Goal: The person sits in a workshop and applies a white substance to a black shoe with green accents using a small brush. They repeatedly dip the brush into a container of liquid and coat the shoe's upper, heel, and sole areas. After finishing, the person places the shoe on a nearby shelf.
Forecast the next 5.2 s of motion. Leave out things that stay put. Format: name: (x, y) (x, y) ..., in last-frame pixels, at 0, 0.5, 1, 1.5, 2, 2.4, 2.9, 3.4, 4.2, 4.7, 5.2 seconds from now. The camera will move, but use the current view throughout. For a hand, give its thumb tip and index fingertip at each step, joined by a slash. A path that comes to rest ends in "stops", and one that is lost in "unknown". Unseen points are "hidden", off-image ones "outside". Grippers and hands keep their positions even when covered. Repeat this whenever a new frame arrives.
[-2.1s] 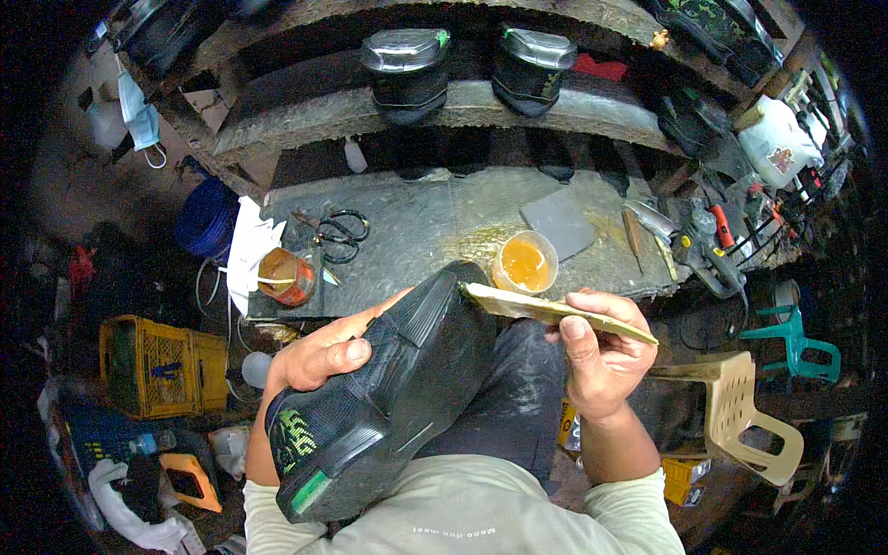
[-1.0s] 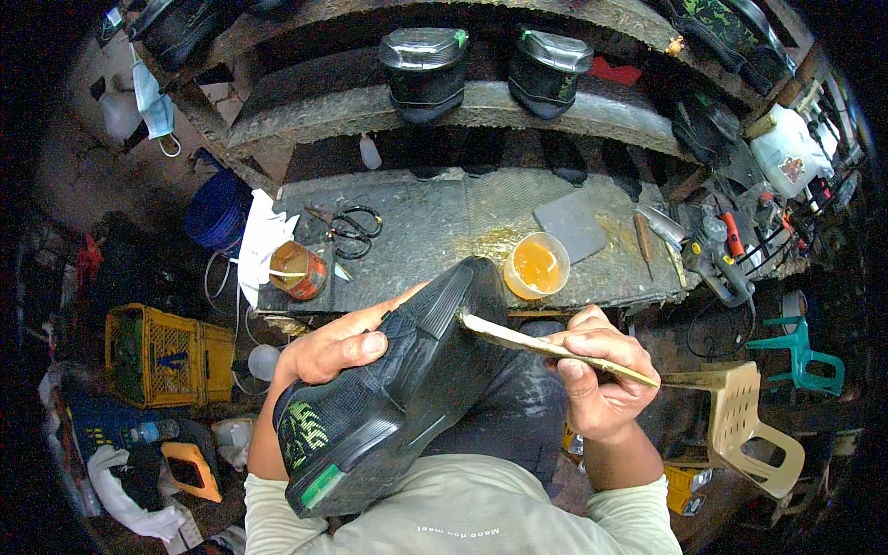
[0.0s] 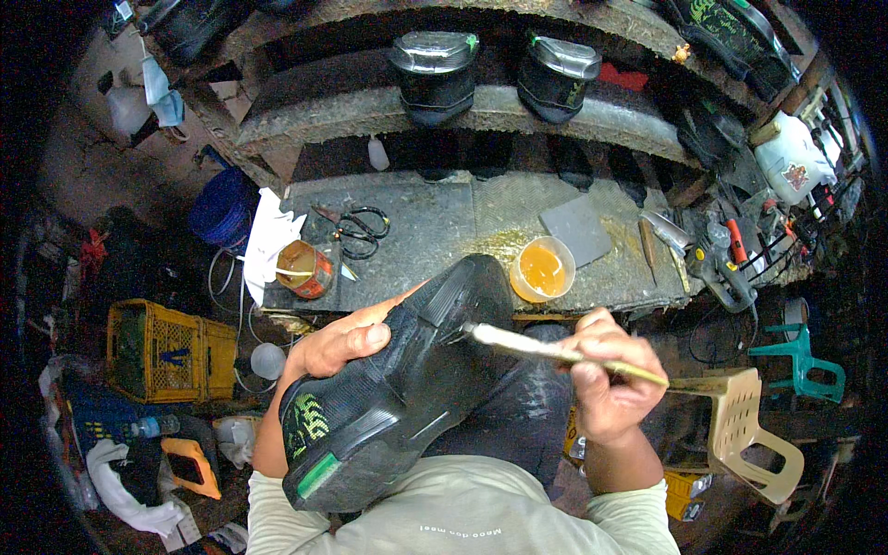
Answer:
black shoe with green accents: (400, 386) (399, 376) (400, 371) (388, 361) (393, 352) (414, 351) (426, 359) (433, 359) (433, 354) (426, 354) (430, 360)
small yellow-handled brush: (566, 355) (561, 310) (518, 339) (601, 264) (582, 272) (579, 289) (542, 350) (531, 354) (520, 356) (557, 344) (539, 355)
left hand: (384, 333)/(435, 293) (368, 303)/(425, 303) (384, 298)/(436, 305) (360, 301)/(412, 300) (387, 307)/(383, 258) (409, 305)/(398, 252) (431, 317)/(413, 253) (439, 323)/(418, 253) (434, 324)/(414, 250) (429, 321)/(406, 247) (434, 324)/(419, 256)
right hand: (566, 368)/(575, 348) (552, 319)/(554, 305) (505, 340)/(503, 325) (599, 269)/(597, 256) (580, 279)/(579, 266) (583, 292)/(579, 281) (533, 354)/(530, 340) (525, 361)/(516, 343) (522, 371)/(510, 346) (545, 349)/(544, 333) (534, 357)/(527, 342)

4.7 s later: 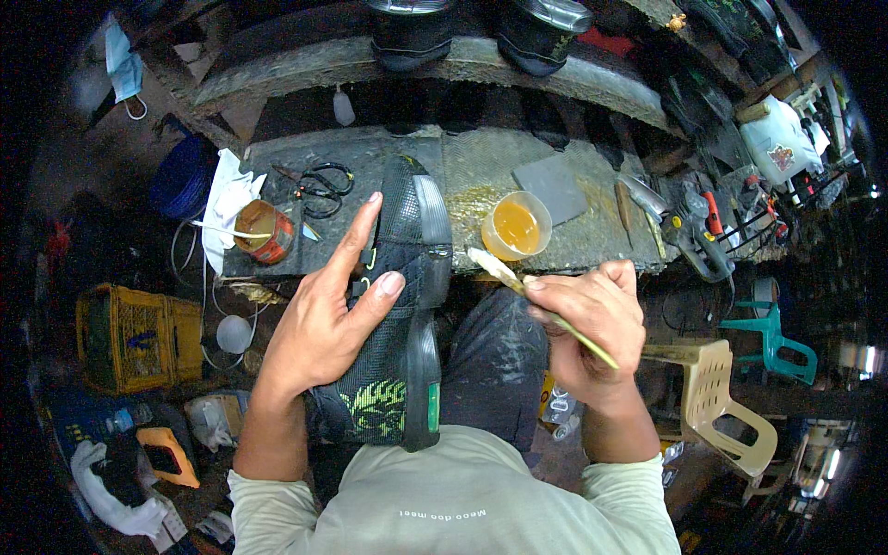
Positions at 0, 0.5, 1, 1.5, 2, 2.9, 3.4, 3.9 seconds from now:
black shoe with green accents: (395, 316) (400, 323) (400, 324) (399, 324) (397, 326) (380, 373) (380, 382) (380, 382)
small yellow-handled brush: (542, 302) (524, 315) (508, 318) (502, 327) (499, 342) (534, 372) (534, 380) (538, 384)
left hand: (398, 279)/(372, 198) (404, 282)/(386, 208) (408, 280)/(384, 202) (405, 276)/(383, 198) (407, 274)/(384, 202) (429, 292)/(440, 238) (436, 302)/(444, 268) (440, 294)/(442, 274)
right hand: (528, 309)/(529, 290) (517, 318)/(511, 300) (507, 323)/(498, 304) (504, 340)/(490, 319) (495, 353)/(488, 334) (540, 380)/(515, 369) (548, 387)/(518, 378) (539, 387)/(522, 383)

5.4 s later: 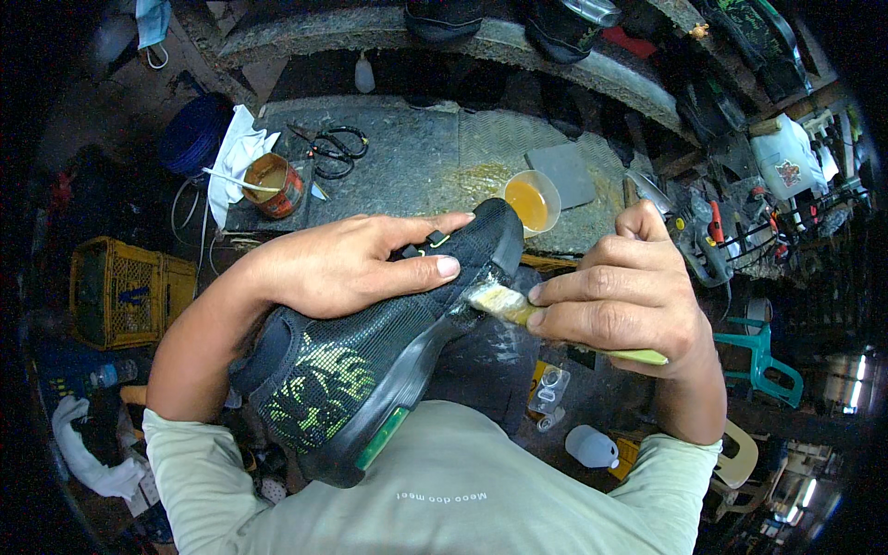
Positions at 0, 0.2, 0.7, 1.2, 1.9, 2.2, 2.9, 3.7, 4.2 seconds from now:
black shoe with green accents: (380, 347) (378, 347) (379, 344) (375, 338) (363, 266) (338, 264) (362, 303) (381, 341) (382, 341)
small yellow-handled brush: (562, 325) (570, 323) (564, 325) (581, 298) (553, 202) (579, 200) (591, 227) (556, 278) (563, 288)
left hand: (453, 268)/(446, 242) (447, 268)/(446, 231) (449, 271)/(452, 216) (443, 266)/(447, 210) (298, 216)/(354, 213) (319, 191)/(368, 190) (357, 222)/(397, 236) (397, 243)/(435, 237) (400, 239)/(442, 231)
right hand: (553, 338)/(545, 319) (567, 337)/(554, 310) (568, 352)/(540, 316) (556, 312)/(560, 287) (550, 206)/(553, 194) (579, 200)/(577, 194) (620, 222)/(603, 207) (540, 294)/(546, 266) (542, 300)/(550, 276)

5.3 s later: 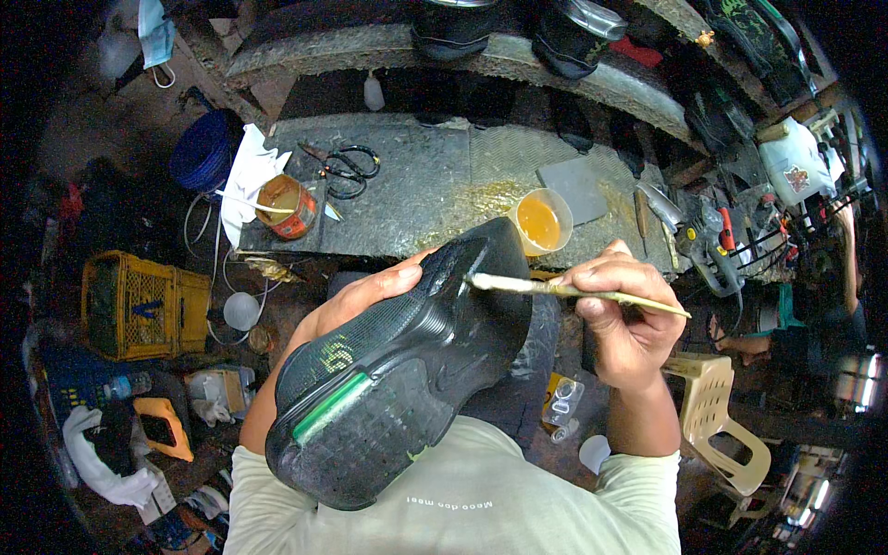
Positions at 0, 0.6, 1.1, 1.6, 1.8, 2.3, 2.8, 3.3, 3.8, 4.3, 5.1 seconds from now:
black shoe with green accents: (398, 364) (390, 347) (362, 307) (369, 306) (373, 312) (389, 322) (390, 326) (387, 324) (382, 314) (385, 320) (395, 328)
small yellow-handled brush: (579, 293) (578, 288) (603, 219) (591, 223) (590, 233) (556, 255) (540, 292) (558, 301) (572, 276) (576, 327) (537, 375)
left hand: (414, 264)/(459, 251) (384, 254)/(432, 262) (318, 235)/(379, 220) (331, 235)/(389, 235) (341, 243)/(399, 244) (362, 246)/(430, 246) (377, 244)/(440, 252) (366, 242)/(428, 244) (363, 234)/(424, 229) (368, 225)/(430, 235) (385, 239)/(440, 250)
right hand: (563, 305)/(571, 283) (559, 304)/(564, 288) (596, 220)/(598, 206) (588, 222)/(586, 213) (595, 228)/(588, 219) (551, 257)/(548, 241) (530, 299)/(527, 285) (551, 301)/(547, 287) (566, 290)/(562, 272) (557, 338)/(560, 323) (533, 388)/(523, 364)

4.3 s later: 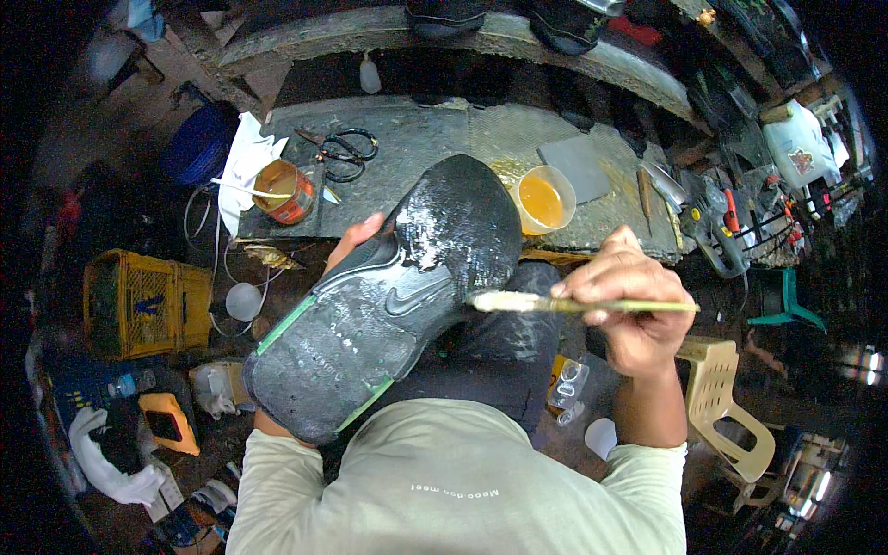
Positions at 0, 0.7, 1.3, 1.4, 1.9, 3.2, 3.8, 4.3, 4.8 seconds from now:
black shoe with green accents: (386, 302) (396, 310) (394, 310) (393, 309) (394, 312) (377, 293) (364, 289) (342, 272) (321, 222)
small yellow-handled brush: (583, 304) (543, 353) (581, 301) (576, 311) (555, 335) (594, 302) (578, 299) (616, 208) (586, 206)
left hand: (366, 206)/(430, 213) (384, 218)/(440, 229) (381, 218)/(444, 230) (381, 220)/(445, 233) (380, 222)/(442, 232) (347, 208)/(414, 217) (289, 232)/(367, 233) (282, 216)/(383, 210) (302, 268)/(312, 217)
right hand: (563, 315)/(566, 300) (539, 367)/(528, 343) (566, 307)/(562, 294) (563, 314)/(555, 301) (533, 345)/(540, 327) (584, 312)/(585, 299) (565, 311)/(573, 291) (613, 215)/(612, 200) (591, 201)/(587, 195)

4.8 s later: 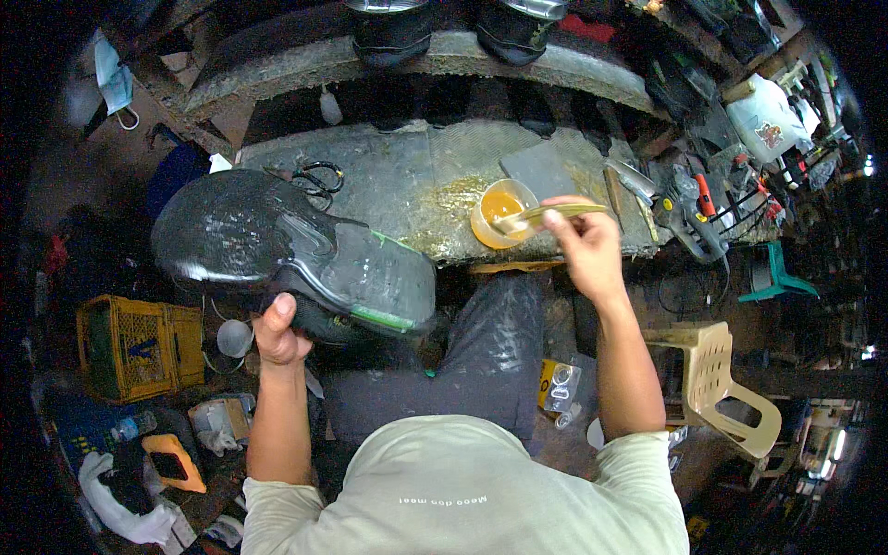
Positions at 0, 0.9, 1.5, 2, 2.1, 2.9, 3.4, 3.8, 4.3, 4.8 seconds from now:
black shoe with green accents: (294, 258) (336, 315) (334, 321) (339, 324) (340, 325) (341, 322) (337, 326) (343, 326) (339, 333) (328, 338)
small yellow-handled brush: (549, 214) (511, 253) (508, 251) (513, 260) (514, 262) (502, 290) (499, 323) (489, 366) (481, 369) (496, 336)
left hand: (280, 305)/(286, 254) (302, 311)/(278, 276) (279, 349)/(277, 298) (286, 354)/(282, 304) (285, 355)/(278, 307) (324, 333)/(283, 320) (327, 336)/(282, 337) (311, 333)/(259, 325) (305, 353)/(276, 319) (301, 377)/(261, 374)
right hand: (554, 208)/(550, 203) (533, 259)/(526, 224) (511, 263)/(515, 228) (512, 270)/(514, 239) (511, 274)/(513, 242) (493, 302)/(500, 267) (481, 330)/(483, 316) (508, 377)/(492, 362) (492, 379)/(474, 361) (483, 340)/(491, 327)

